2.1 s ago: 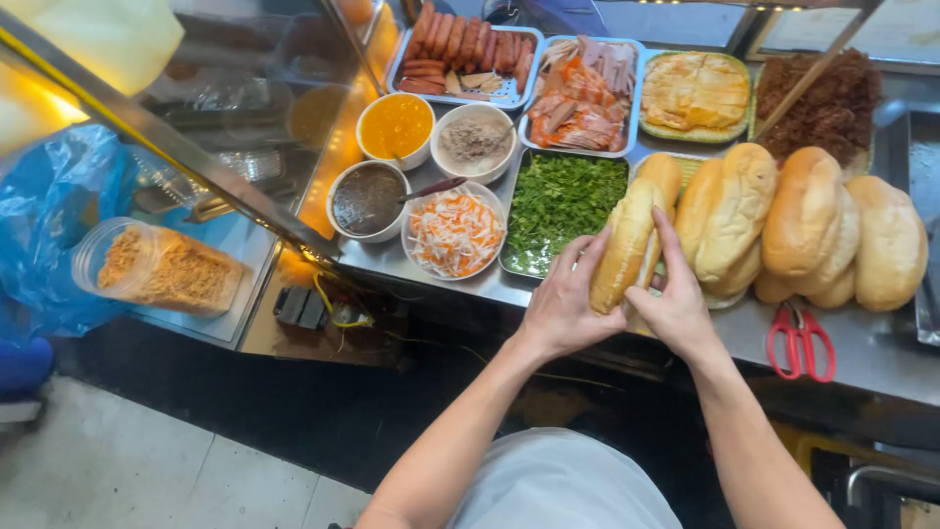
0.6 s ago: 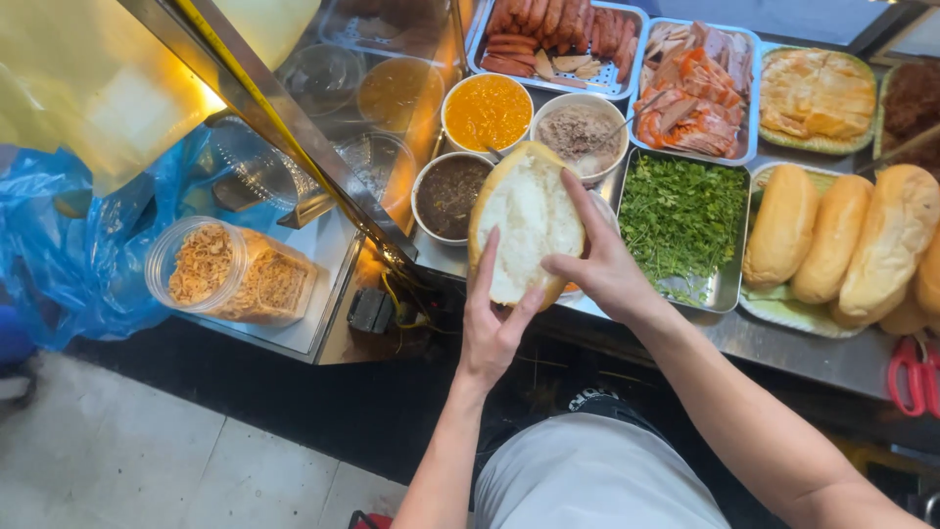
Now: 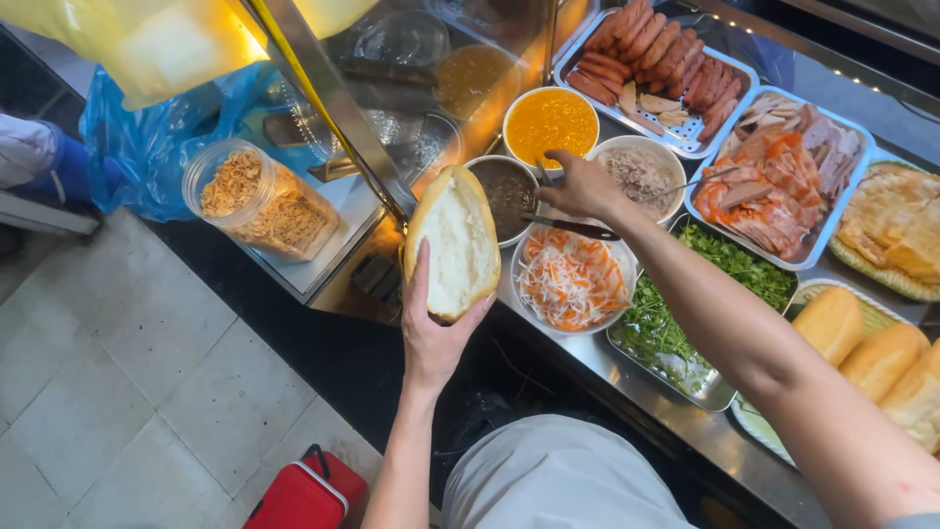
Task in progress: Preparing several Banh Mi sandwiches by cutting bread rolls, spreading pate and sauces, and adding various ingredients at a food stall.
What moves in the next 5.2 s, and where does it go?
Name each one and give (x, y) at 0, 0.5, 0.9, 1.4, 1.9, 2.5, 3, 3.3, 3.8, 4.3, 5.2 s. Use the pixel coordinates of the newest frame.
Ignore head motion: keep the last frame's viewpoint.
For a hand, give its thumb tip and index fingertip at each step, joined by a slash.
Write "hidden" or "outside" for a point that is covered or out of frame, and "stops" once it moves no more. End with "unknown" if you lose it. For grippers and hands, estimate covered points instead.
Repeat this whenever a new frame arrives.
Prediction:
split bread roll: (452, 242) (453, 234) (498, 235) (688, 315) (666, 338) stops
small metal sauce spoon: (543, 170) (550, 112) (562, 130) (571, 120) (542, 103) (501, 88) (528, 111) (527, 121) (534, 135) (525, 144) (520, 139)
left hand: (487, 299)/(424, 240) (481, 290)/(431, 224) (511, 299)/(488, 215) (681, 374)/(721, 306) (545, 106)/(540, 99) (514, 72)/(513, 94) (524, 98)/(522, 93) (529, 127)/(533, 114) (513, 169)/(525, 157) (510, 171)/(521, 159) (513, 149)/(511, 142)
right hand: (540, 189)/(552, 153) (557, 88)/(562, 97) (589, 117)/(585, 111) (601, 120)/(597, 109) (547, 113)/(540, 98) (530, 181)/(545, 112) (559, 174)/(565, 133) (561, 193)/(568, 156) (561, 208)/(527, 151) (574, 172)/(535, 136) (588, 175)/(560, 143)

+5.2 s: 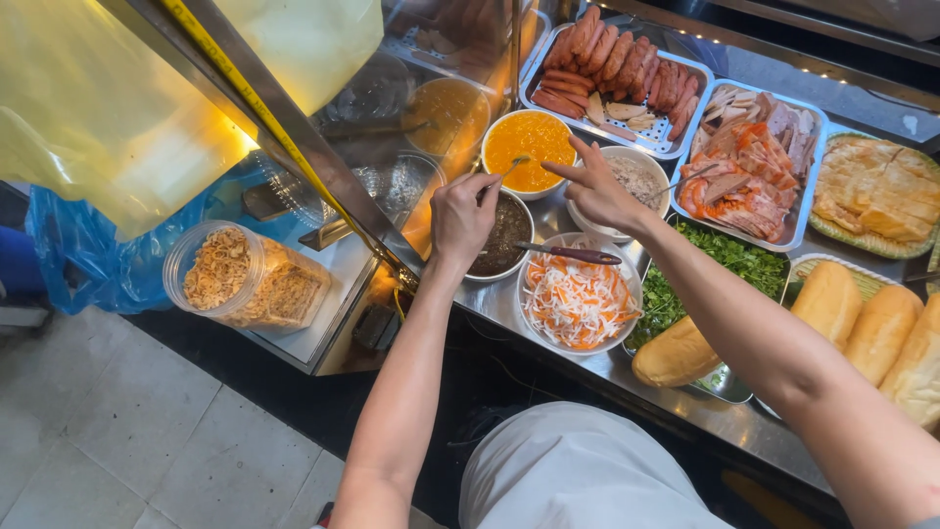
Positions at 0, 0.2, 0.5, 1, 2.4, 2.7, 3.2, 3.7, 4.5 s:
split bread roll: (680, 351) (680, 351) (680, 351) (680, 337) (481, 249) (538, 221) (541, 213) (538, 207) (464, 236)
small metal sauce spoon: (505, 173) (507, 170) (523, 170) (556, 164) hidden hidden hidden hidden (559, 184)
left hand: (498, 182)/(495, 175) (500, 179)/(496, 171) (515, 178)/(515, 170) (665, 356)/(676, 322) (444, 283)/(446, 251) (532, 250)/(517, 227) (516, 239)/(516, 203) (519, 250)/(522, 213) (501, 280)/(431, 228)
right hand: (572, 192)/(539, 165) (574, 197)/(545, 180) (566, 183)/(546, 155) (560, 154)/(561, 154) (557, 208)/(568, 159) (554, 206)/(571, 145) (575, 221)/(564, 172) (560, 234)/(570, 148) (561, 194)/(561, 174)

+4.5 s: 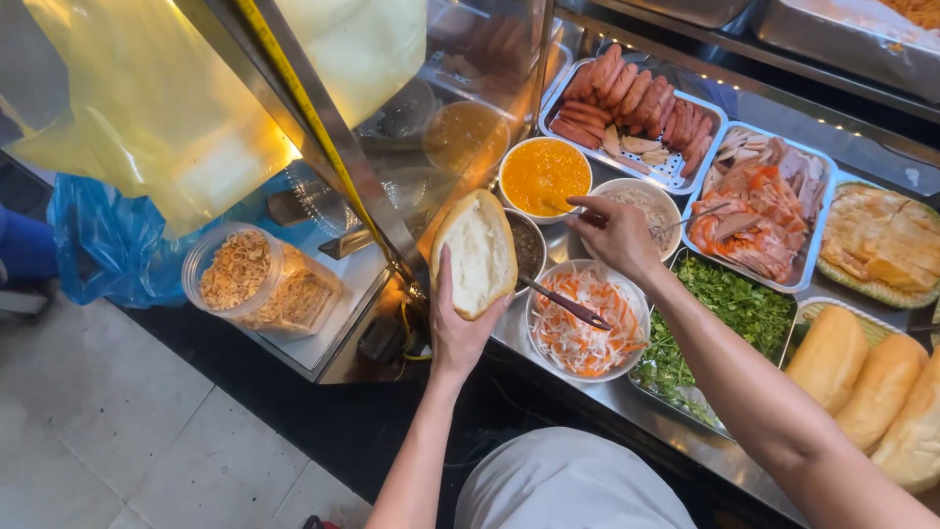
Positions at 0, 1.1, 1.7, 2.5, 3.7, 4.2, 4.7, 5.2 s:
split bread roll: (474, 254) (483, 259) (484, 257) (505, 230) (497, 246) (499, 249) (506, 248) (511, 250)
small metal sauce spoon: (568, 212) (560, 210) (565, 214) (551, 290) (578, 196) (606, 191) stops
long metal pate spoon: (686, 219) (686, 219) (686, 219) (686, 219) (686, 219) (689, 219) (662, 252) (654, 264)
left hand: (507, 301)/(443, 245) (515, 305)/(454, 243) (515, 304)/(455, 240) (529, 296)/(474, 215) (529, 310)/(463, 239) (530, 310)/(462, 241) (535, 308)/(470, 242) (538, 305)/(479, 241)
right hand: (570, 221)/(571, 202) (605, 199)/(590, 203) (589, 205)/(573, 207) (618, 298)/(602, 294) (563, 225)/(562, 196) (707, 200)/(708, 196) (657, 259)/(654, 252) (647, 267)/(637, 264)

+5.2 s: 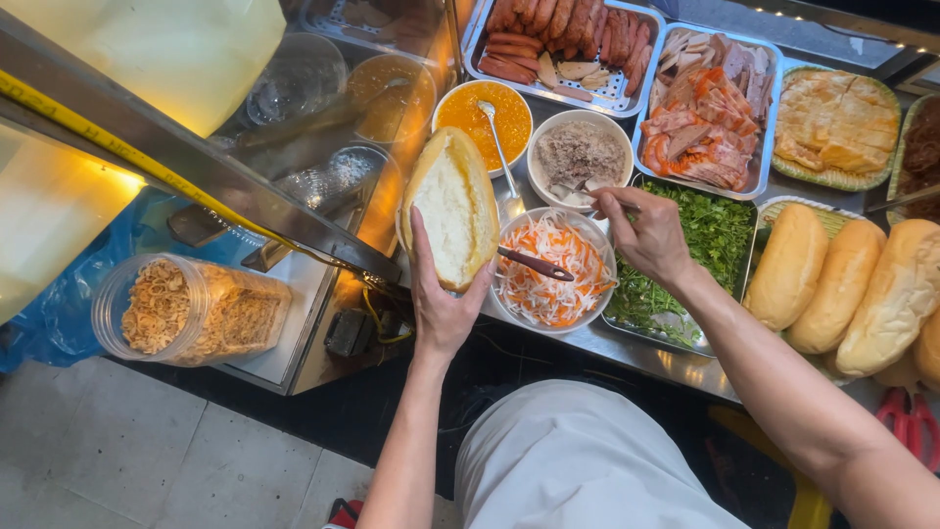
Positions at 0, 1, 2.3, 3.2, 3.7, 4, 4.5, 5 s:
split bread roll: (449, 210) (477, 212) (494, 203) (463, 213) (457, 164) (468, 167) (473, 202) (481, 210)
long metal pate spoon: (604, 197) (620, 182) (599, 152) (595, 188) (529, 260) (557, 231) (592, 155) (622, 155)
left hand: (492, 263)/(411, 209) (512, 264)/(439, 191) (519, 282)/(454, 193) (494, 277)/(417, 199) (502, 229)/(414, 153) (501, 246)/(426, 170) (504, 281)/(428, 199) (507, 289)/(432, 210)
right hand: (603, 197)/(593, 194) (653, 175)/(629, 177) (628, 136)/(610, 136) (604, 189)/(590, 187) (557, 289)/(543, 271) (600, 229)/(579, 220) (633, 146)/(612, 144) (648, 157)/(626, 152)

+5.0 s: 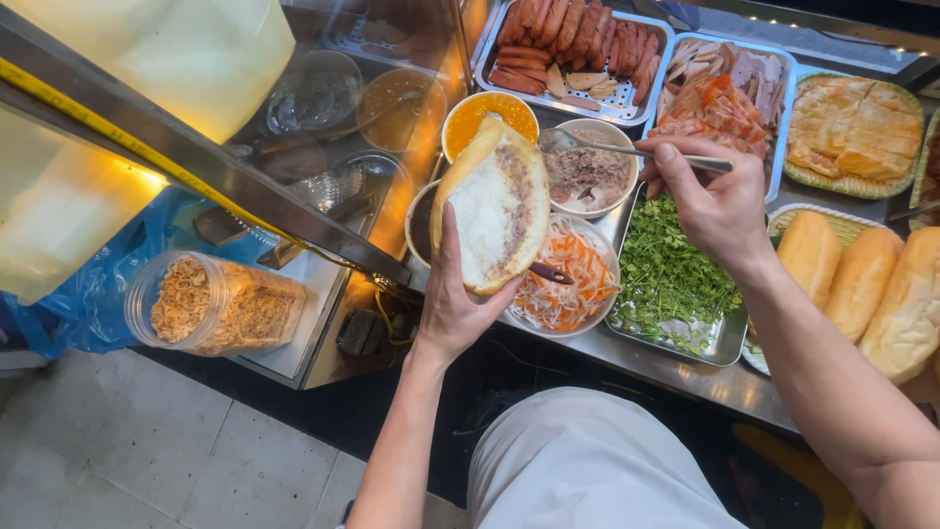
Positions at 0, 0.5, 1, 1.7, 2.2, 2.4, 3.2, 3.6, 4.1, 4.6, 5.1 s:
split bread roll: (492, 206) (490, 214) (561, 231) outside outside outside outside outside outside outside outside
long metal pate spoon: (632, 151) (602, 185) (630, 219) stops
left hand: (519, 285)/(445, 205) (513, 286)/(427, 224) (562, 306)/(479, 236) outside outside outside outside outside outside outside outside
right hand: (656, 152)/(635, 148) (625, 193)/(615, 181) (628, 205)/(637, 179) outside outside outside outside outside outside outside outside

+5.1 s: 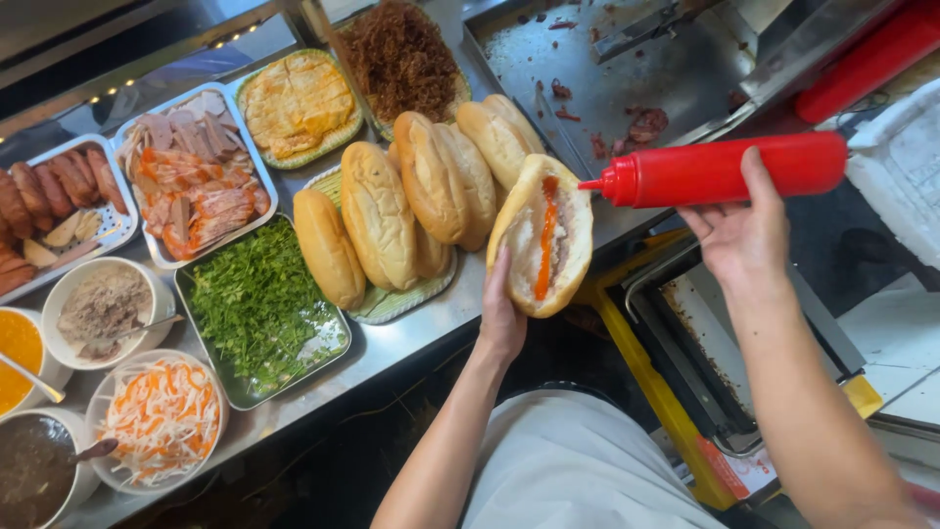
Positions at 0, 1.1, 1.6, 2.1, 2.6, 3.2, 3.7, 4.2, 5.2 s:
split bread roll: (540, 235) outside outside outside outside outside outside outside hidden
long pale bread roll: (378, 216) (378, 216) (378, 216) (378, 216) (355, 220) (463, 244) (575, 250) (558, 233) (417, 270)
red squeeze bottle: (723, 170) (743, 132) (766, 130) stops
left hand: (503, 249)/(523, 229) outside outside (393, 223)/(335, 199) (391, 238)/(345, 214) (480, 294)/(451, 246) (548, 270)/(540, 222) (547, 284)/(534, 217) (412, 297)/(385, 251)
right hand: (753, 157)/(736, 148) (729, 149)/(690, 141) (702, 151)/(675, 152) (633, 153)/(613, 154) (523, 182)/(507, 175) (496, 217)/(503, 149) (620, 267)/(635, 200) (562, 250)/(592, 157) (428, 282)/(400, 225)

